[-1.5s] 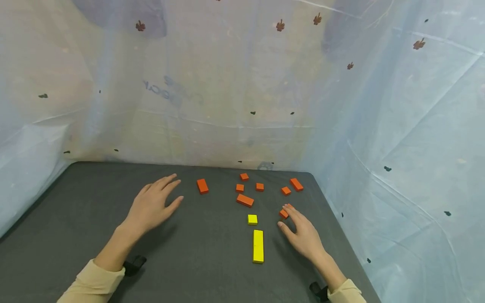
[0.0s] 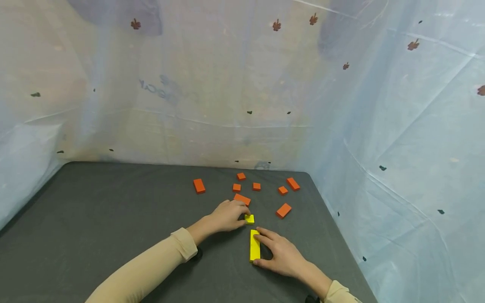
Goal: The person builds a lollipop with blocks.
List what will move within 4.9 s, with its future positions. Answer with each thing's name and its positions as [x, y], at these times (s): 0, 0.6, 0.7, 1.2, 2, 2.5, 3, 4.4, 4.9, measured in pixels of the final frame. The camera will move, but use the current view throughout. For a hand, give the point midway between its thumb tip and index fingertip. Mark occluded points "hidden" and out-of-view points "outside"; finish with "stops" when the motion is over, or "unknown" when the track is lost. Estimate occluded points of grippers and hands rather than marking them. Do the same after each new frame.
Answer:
long yellow block: [255, 246] [255, 246] [254, 246] [231, 238] [198, 243] stops
small yellow square block: [249, 219] [250, 220] [249, 220] [234, 210] [203, 212] [202, 216] [202, 217] [202, 223] [202, 222]
left hand: [245, 222] [246, 222] [246, 221] [230, 214] [199, 215] [198, 219] [198, 218] [197, 224] [198, 227]
right hand: [250, 249] [250, 251] [249, 251] [227, 242] [193, 249] [193, 250] [195, 251] [195, 251] [217, 222]

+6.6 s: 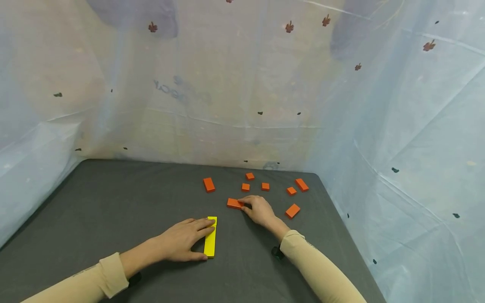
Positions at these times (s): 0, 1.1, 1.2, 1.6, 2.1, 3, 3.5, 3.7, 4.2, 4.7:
orange rectangular block: [236, 204] [213, 212] stops
right hand: [236, 205] [215, 212] [214, 213] [214, 214] [213, 214] [213, 213] [230, 195] [240, 187] stops

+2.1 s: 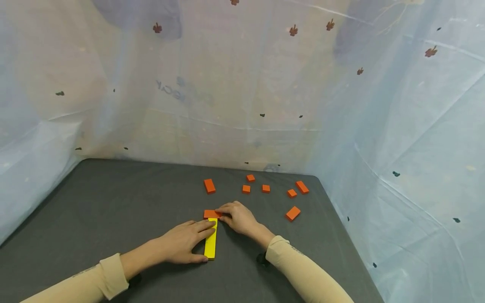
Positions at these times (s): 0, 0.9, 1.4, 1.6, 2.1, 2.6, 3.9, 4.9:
small orange square block: [246, 189] [246, 189] [246, 189] [246, 189] [246, 188] [246, 190] [214, 201] [210, 206]
right hand: [214, 215] [214, 215] [231, 196] [241, 189] [243, 189] [243, 190] [211, 202] [206, 205]

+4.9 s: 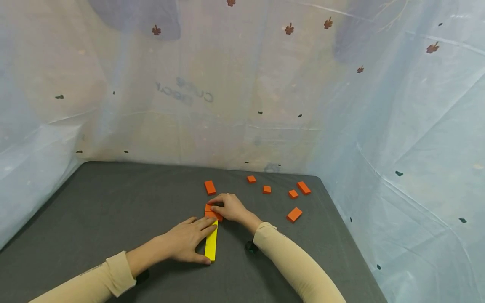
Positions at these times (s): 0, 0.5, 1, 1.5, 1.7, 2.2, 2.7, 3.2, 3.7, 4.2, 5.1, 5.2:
small orange square block: [267, 189] [267, 189] [267, 189] [267, 190] [267, 190] [267, 190] [266, 190] [253, 190] [233, 197] [220, 207] stops

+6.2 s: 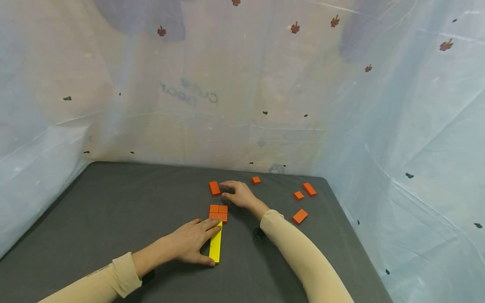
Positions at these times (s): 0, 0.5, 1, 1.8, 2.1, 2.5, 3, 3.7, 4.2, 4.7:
orange rectangular block: [214, 188] [214, 188] [215, 191] [207, 197] [205, 201] [205, 204] stops
right hand: [218, 190] [212, 189] [213, 192] [205, 199] [202, 202] [203, 205] [202, 202] [202, 202] [206, 197] [236, 191]

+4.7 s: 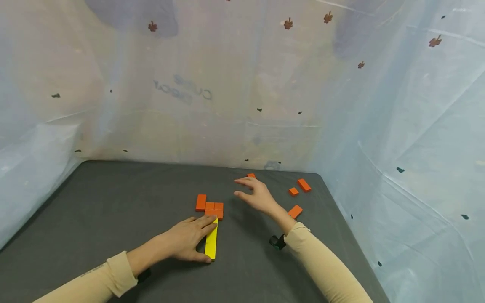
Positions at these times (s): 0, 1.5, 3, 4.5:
orange rectangular block: [296, 211] [295, 213] [251, 201] [227, 204]
right hand: [231, 188] [292, 214] [248, 203] [223, 206]

